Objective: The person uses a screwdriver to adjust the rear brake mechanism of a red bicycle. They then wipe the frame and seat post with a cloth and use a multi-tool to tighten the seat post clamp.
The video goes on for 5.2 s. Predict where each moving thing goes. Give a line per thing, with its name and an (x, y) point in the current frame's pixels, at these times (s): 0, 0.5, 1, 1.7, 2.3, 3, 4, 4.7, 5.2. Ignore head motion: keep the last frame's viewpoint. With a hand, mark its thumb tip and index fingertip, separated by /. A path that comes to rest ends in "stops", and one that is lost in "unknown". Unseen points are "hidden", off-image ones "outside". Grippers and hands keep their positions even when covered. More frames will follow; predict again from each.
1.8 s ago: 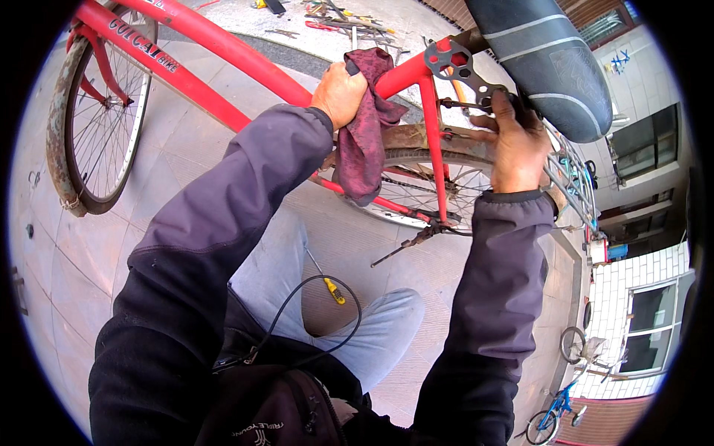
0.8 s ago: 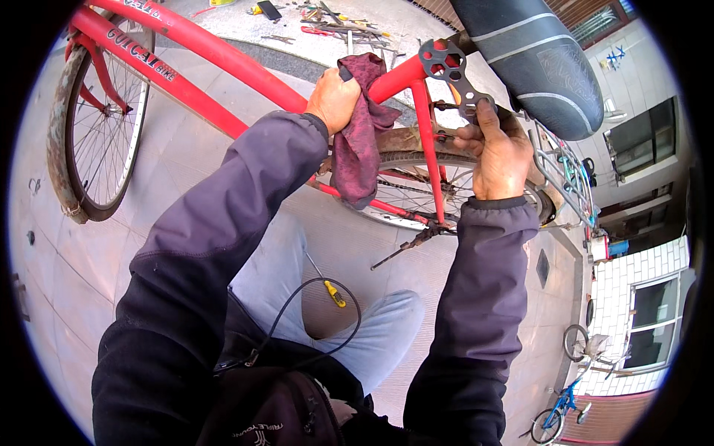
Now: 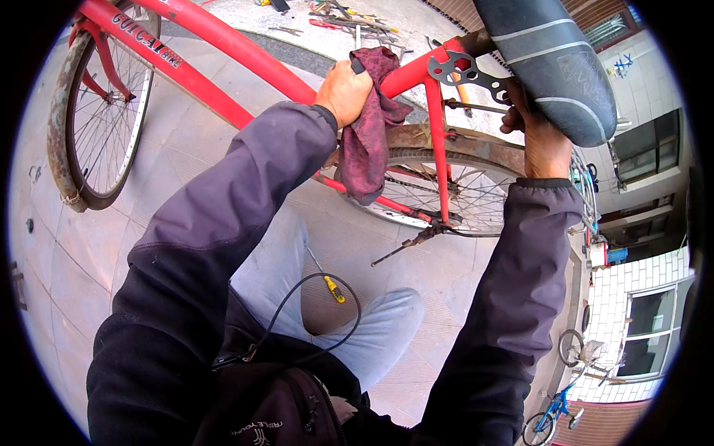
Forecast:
right hand: (511, 90)/(512, 90) (497, 101)/(495, 102) (501, 102)/(499, 106) (511, 93)/(514, 93) (508, 90)/(513, 89) (497, 102)/(491, 109) (508, 92)/(511, 96) (511, 103)/(511, 105) (507, 89)/(509, 90)

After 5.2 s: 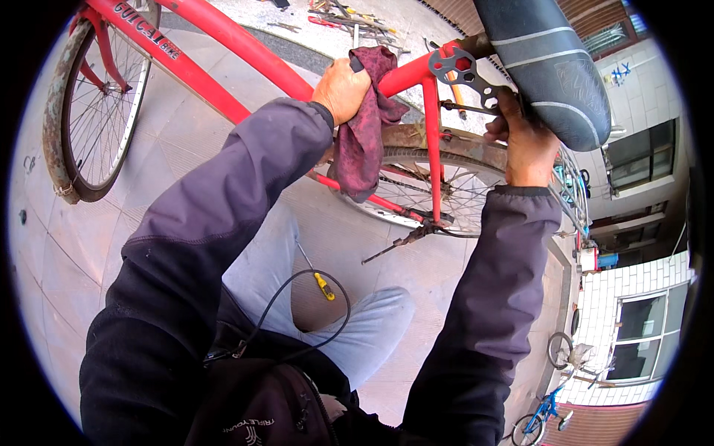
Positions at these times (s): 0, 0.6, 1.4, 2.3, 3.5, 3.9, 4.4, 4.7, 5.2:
flat black multi-hole wrench: (466, 75) (481, 71) (469, 75) (438, 60) (461, 74) (463, 76) (460, 73) (458, 71) (462, 81)
left hand: (366, 73)/(361, 77) (364, 72)/(360, 76) (365, 70)/(362, 73) (341, 63)/(350, 60) (361, 78)/(369, 74) (364, 80)/(372, 75) (362, 76)/(373, 75) (359, 77)/(367, 76) (368, 74)/(375, 77)
right hand: (504, 92)/(506, 93) (511, 108)/(507, 109) (504, 95)/(503, 101) (490, 92)/(487, 87) (509, 97)/(509, 97) (516, 97)/(515, 98) (490, 102)/(492, 105) (493, 103)/(487, 104) (505, 102)/(505, 106)

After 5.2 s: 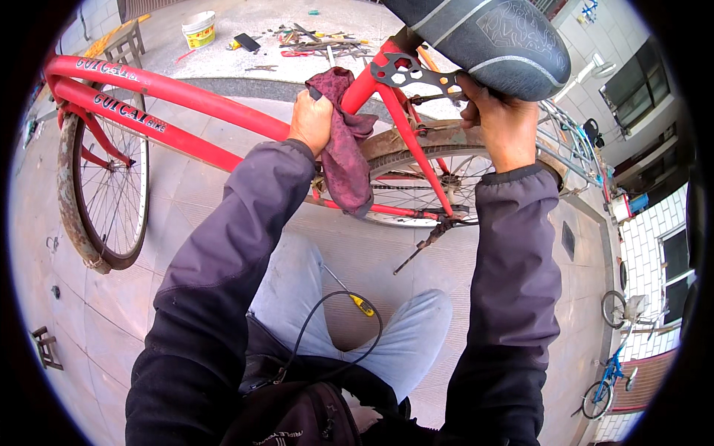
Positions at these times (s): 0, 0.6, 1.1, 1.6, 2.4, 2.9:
right hand: (463, 79)/(466, 82) (461, 73)/(467, 72) (450, 84)/(450, 89) (452, 80)/(453, 82) (462, 83)/(465, 79) (463, 73)/(469, 74)

